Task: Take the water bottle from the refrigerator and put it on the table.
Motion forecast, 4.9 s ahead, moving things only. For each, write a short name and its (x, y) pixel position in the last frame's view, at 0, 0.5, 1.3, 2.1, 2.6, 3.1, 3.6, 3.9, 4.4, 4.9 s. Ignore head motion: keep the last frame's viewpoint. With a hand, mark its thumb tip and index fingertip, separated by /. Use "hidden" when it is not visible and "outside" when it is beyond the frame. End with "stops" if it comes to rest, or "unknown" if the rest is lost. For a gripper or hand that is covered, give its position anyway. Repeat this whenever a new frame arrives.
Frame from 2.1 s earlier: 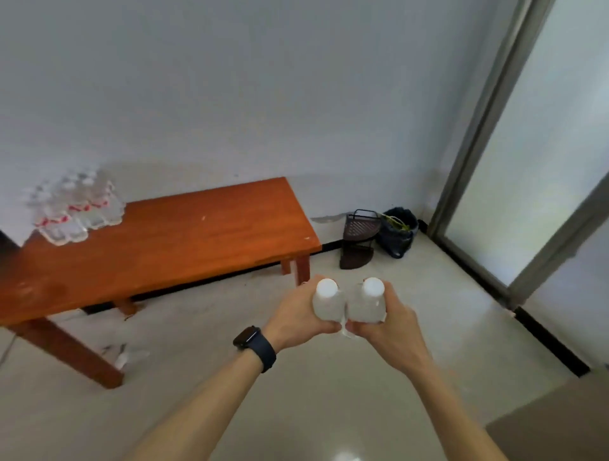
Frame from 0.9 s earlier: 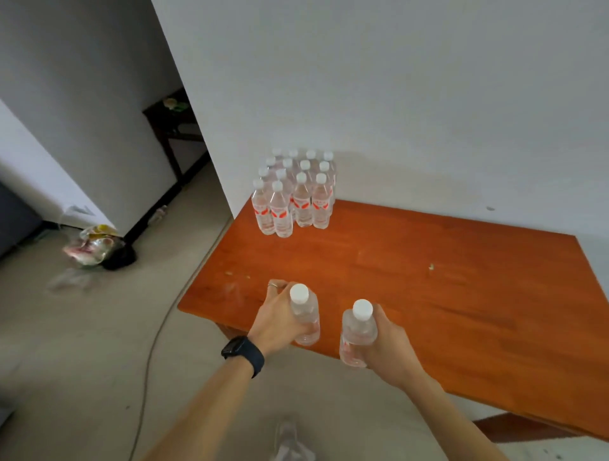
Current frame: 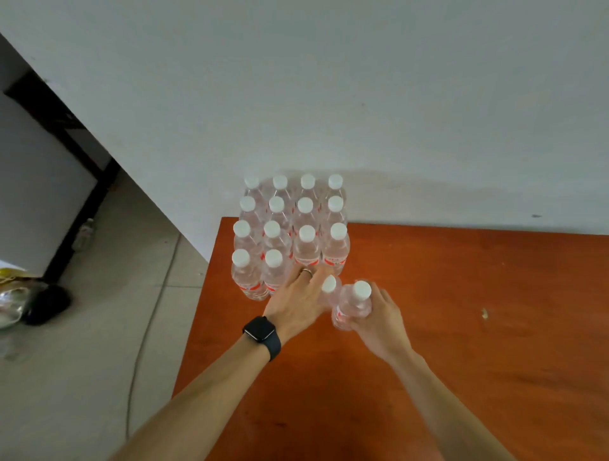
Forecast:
clear water bottle with red label: (327, 292) (312, 275) (311, 274) hidden hidden hidden hidden hidden hidden hidden
clear water bottle with red label: (352, 304) (338, 272) (336, 267) (376, 313) (411, 351) hidden hidden hidden hidden hidden
left hand: (316, 303)/(328, 272) (314, 281)/(308, 245) (311, 281)/(304, 249) (369, 274)/(369, 245) outside unknown
right hand: (343, 319)/(354, 285) (324, 288)/(346, 256) (318, 286)/(344, 254) (393, 309)/(408, 282) outside unknown

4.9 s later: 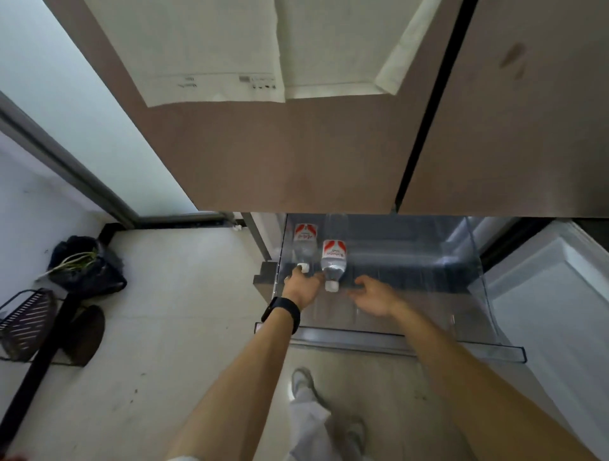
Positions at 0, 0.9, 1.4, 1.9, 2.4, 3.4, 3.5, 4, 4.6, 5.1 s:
clear water bottle with red label: (304, 242) (308, 250) (331, 275) (350, 284) (346, 283) outside outside hidden hidden hidden
clear water bottle with red label: (334, 259) (357, 258) (378, 293) (380, 287) (380, 280) outside outside hidden hidden hidden
left hand: (328, 270)/(309, 268) (315, 262)/(313, 282) (328, 269)/(314, 260) (356, 277)/(348, 261) (363, 305)/(349, 263) outside outside unknown
right hand: (345, 292)/(354, 282) (362, 272)/(367, 291) (403, 287)/(411, 285) (380, 278)/(384, 264) (362, 303)/(372, 262) outside/(17, 437) outside unknown

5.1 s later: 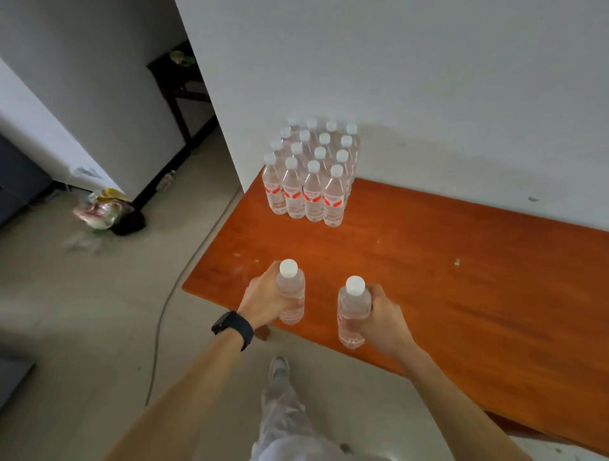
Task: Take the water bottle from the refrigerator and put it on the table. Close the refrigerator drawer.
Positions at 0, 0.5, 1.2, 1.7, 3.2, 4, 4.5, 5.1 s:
clear water bottle with red label: (290, 292) (253, 194) (251, 173) (263, 191) (267, 194) hidden hidden hidden
clear water bottle with red label: (353, 312) (291, 212) (282, 183) (292, 203) (289, 199) hidden hidden hidden
left hand: (305, 298)/(293, 270) (269, 218)/(265, 199) (268, 209)/(256, 183) (273, 219)/(269, 206) (324, 255)/(324, 248) unknown
right hand: (343, 319)/(360, 293) (285, 227)/(300, 206) (279, 201)/(305, 185) (282, 222)/(301, 213) (358, 276)/(368, 269) unknown

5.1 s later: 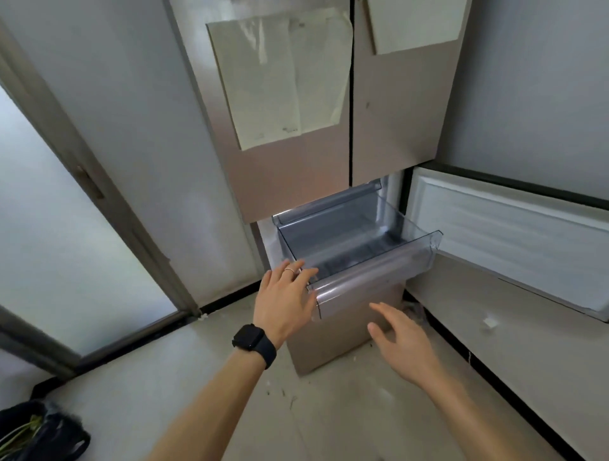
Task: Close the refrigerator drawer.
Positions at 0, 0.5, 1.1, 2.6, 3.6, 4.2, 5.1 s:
clear plastic refrigerator drawer: (354, 249) (354, 249) (359, 244) (335, 219) (332, 222) stops
refrigerator compartment door with white lining: (514, 238) (514, 238) (514, 238) (514, 238) (533, 245) (440, 293) (362, 224)
left hand: (316, 289)/(316, 265) (308, 204)/(320, 178) (307, 188)/(320, 166) (310, 190)/(321, 165) (313, 188)/(320, 165) (292, 194)/(304, 167) (252, 187)/(261, 165)
right hand: (370, 325)/(370, 304) (360, 275)/(376, 262) (352, 266)/(376, 261) (339, 223)/(348, 214) (479, 200)/(509, 182) (407, 246)/(431, 211) (302, 229)/(336, 222)

